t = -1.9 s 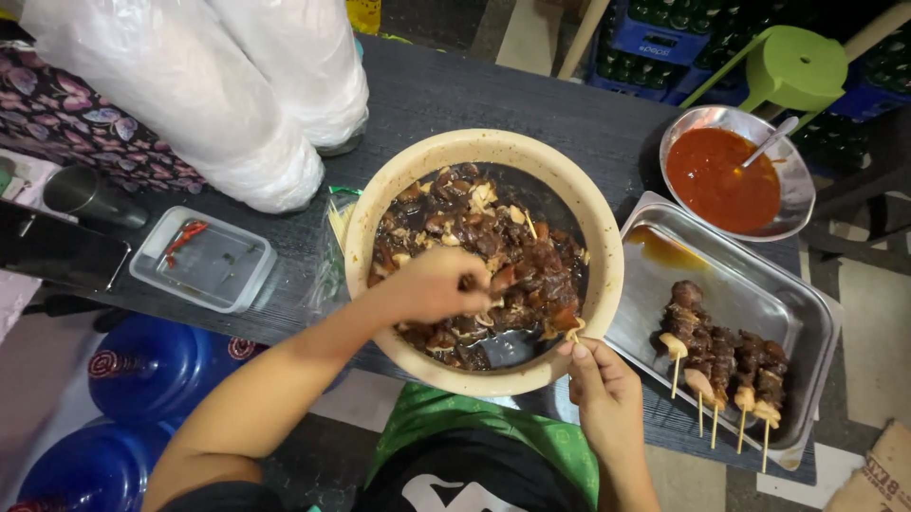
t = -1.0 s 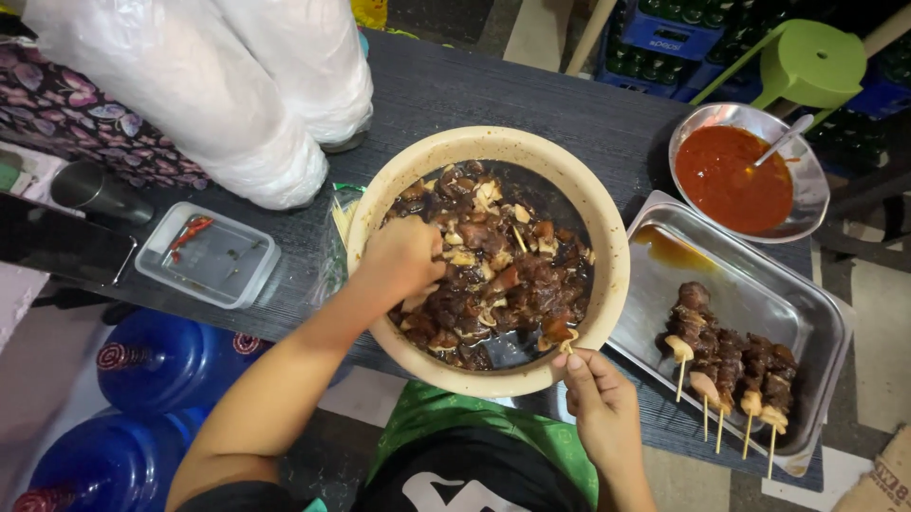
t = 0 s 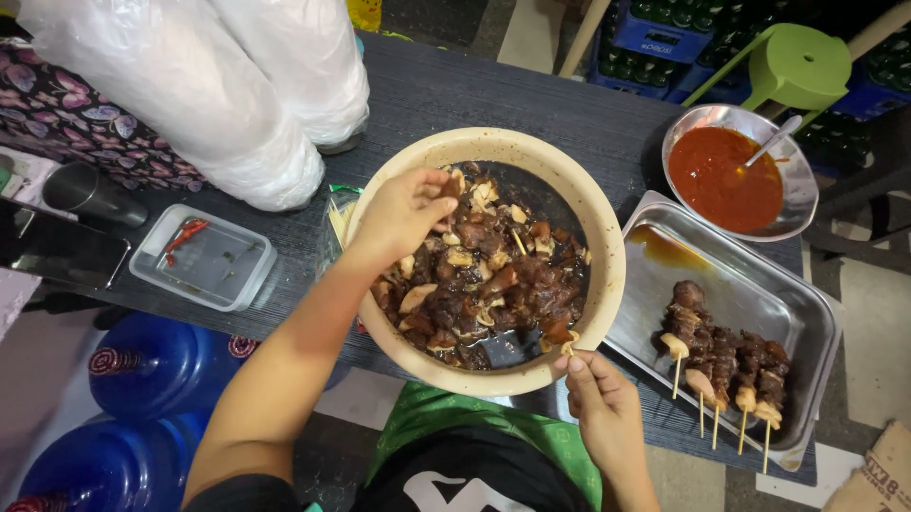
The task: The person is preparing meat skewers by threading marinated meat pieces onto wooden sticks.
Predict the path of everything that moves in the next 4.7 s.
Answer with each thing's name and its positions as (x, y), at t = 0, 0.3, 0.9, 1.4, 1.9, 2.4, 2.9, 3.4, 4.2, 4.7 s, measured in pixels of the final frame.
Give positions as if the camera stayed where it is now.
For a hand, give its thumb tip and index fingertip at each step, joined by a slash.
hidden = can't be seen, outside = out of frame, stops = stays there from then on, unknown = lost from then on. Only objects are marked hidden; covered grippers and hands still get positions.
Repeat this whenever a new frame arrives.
meat skewer: (545, 294) (544, 296) (526, 299) (531, 301) (534, 299) (538, 295) (537, 294) (535, 290) stops
marinated meat piece: hidden hidden (471, 213) (487, 202) (503, 208) (501, 209) (503, 219) (504, 213) (507, 233) (509, 236)
left hand: (453, 206)/(454, 184) (454, 277)/(423, 275) (475, 216)/(473, 200) (501, 218)/(493, 202) (516, 221)/(510, 207) (508, 213)/(486, 204) (510, 221)/(500, 221) (497, 199)/(515, 200) (511, 218)/(527, 228) (503, 205)/(524, 212)
right hand: (573, 361)/(556, 367) (572, 361)/(554, 366) (559, 366)/(540, 374) (560, 365)/(542, 373) (561, 367)/(543, 375) (564, 362)/(546, 368) (561, 360)/(544, 363) (559, 356)/(542, 360) stops

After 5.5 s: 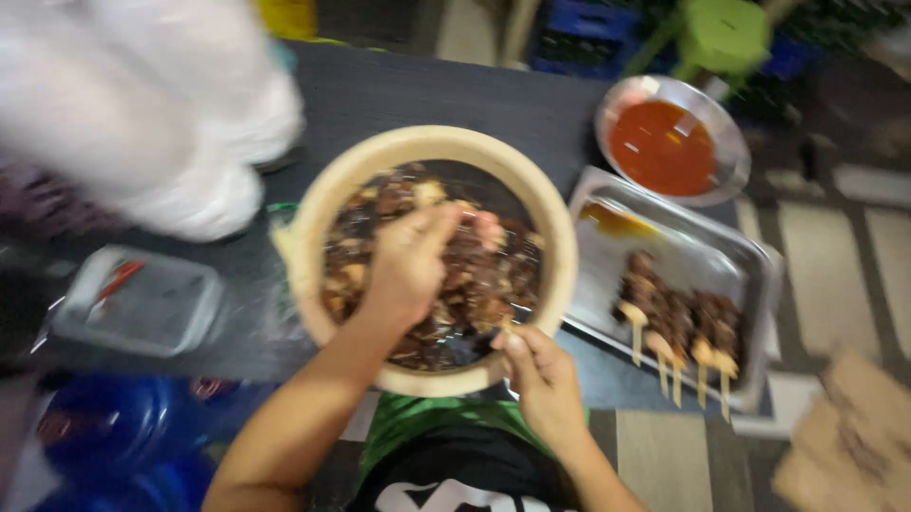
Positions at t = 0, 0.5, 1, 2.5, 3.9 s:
meat skewer: (484, 283) (507, 283) (516, 289) (699, 333) (696, 334)
marinated meat piece: (464, 239) (494, 235) (506, 231) hidden hidden
single wooden stick: hidden hidden hidden (567, 354) (546, 357)
left hand: (457, 210)/(480, 217) (490, 225)/(496, 211) (514, 249)/(505, 222) (463, 247)/(472, 231) (438, 255)/(446, 245)
right hand: (509, 339)/(494, 349) (534, 350)/(518, 357) (544, 350)/(525, 358) (712, 373)/(720, 387) (527, 358)/(533, 365)

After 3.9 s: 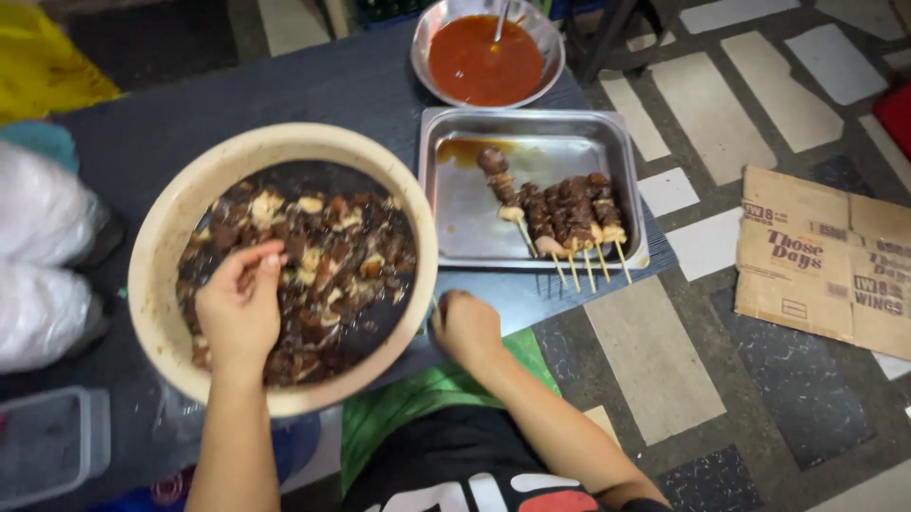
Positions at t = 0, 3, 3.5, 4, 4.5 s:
bunch of wooden sticks: hidden (173, 335) (158, 342) (93, 453) (279, 276)
left hand: (271, 259)/(273, 246) (120, 308)/(100, 323) (103, 302)/(106, 317) (75, 406)/(56, 436) (261, 270)/(277, 302)

